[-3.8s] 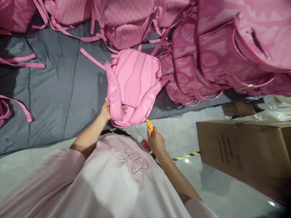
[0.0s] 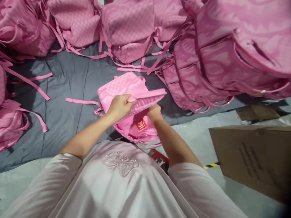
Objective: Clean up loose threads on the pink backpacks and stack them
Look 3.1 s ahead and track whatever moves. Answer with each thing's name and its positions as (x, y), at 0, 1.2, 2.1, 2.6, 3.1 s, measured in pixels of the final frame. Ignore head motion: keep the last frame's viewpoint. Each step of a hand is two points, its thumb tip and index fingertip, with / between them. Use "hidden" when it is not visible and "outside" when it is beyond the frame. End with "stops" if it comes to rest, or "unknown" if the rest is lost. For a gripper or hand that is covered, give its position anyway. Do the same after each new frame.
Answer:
yellow air blow gun: hidden (145, 119) (158, 114) (157, 104) hidden
pink backpack: (131, 106) (136, 106) (136, 94) (131, 95) (131, 97)
left hand: (134, 99)/(129, 104) (128, 89)/(124, 95) (150, 115)/(153, 115) (140, 120)/(137, 119) (136, 132)/(137, 129)
right hand: (146, 106)/(146, 107) (143, 121)/(146, 119) (144, 110)/(151, 116) (151, 106)/(166, 109) unknown

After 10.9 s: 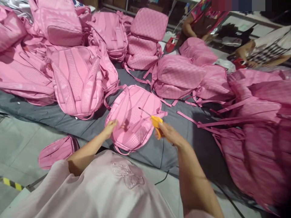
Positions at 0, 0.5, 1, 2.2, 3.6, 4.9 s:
yellow air blow gun: (157, 123) (140, 122) hidden (161, 159) (149, 151) (132, 170)
pink backpack: (134, 118) (135, 116) (133, 114) (133, 118) (138, 113) (136, 114)
left hand: (119, 118)/(123, 121) (115, 116)/(120, 121) (139, 137)/(137, 125) (113, 125)/(113, 124) (121, 117)/(129, 122) (127, 141)/(131, 130)
right hand: (162, 119)/(159, 126) (139, 116)/(142, 120) unknown

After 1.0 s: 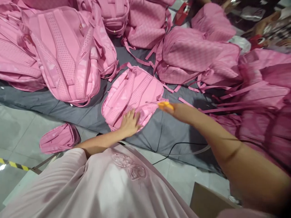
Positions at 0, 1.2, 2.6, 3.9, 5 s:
yellow air blow gun: hidden (160, 145) (148, 137) (131, 154) (136, 157)
left hand: (139, 124)/(137, 111) (112, 112)/(112, 111) (120, 104)/(128, 109) (126, 128)/(131, 117) (127, 133)/(133, 130)

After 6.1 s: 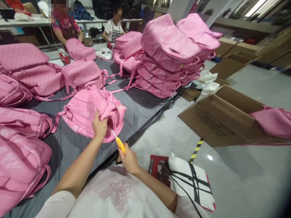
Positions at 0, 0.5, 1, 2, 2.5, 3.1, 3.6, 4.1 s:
yellow air blow gun: (121, 145) (128, 152) (130, 154) (118, 137) (112, 129) (114, 117) (117, 129) (116, 133)
pink backpack: (93, 113) (97, 120) (96, 117) (107, 118) (99, 126) (98, 125) stops
left hand: (105, 120)/(98, 111) (108, 154)/(106, 141) (116, 135)/(116, 130) (110, 116)/(108, 118) (99, 122)/(96, 125) (80, 126)/(81, 129) (92, 127)/(94, 126) (92, 124)/(94, 123)
right hand: (119, 150)/(120, 148) (128, 155)/(129, 157) (130, 157)/(131, 160) unknown

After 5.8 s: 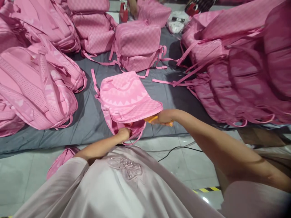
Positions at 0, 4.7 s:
yellow air blow gun: (152, 119) (146, 124)
pink backpack: (127, 104) (195, 105)
left hand: (134, 134)/(130, 136) (110, 111)/(97, 102)
right hand: (149, 122)/(156, 121) (142, 127)/(140, 125)

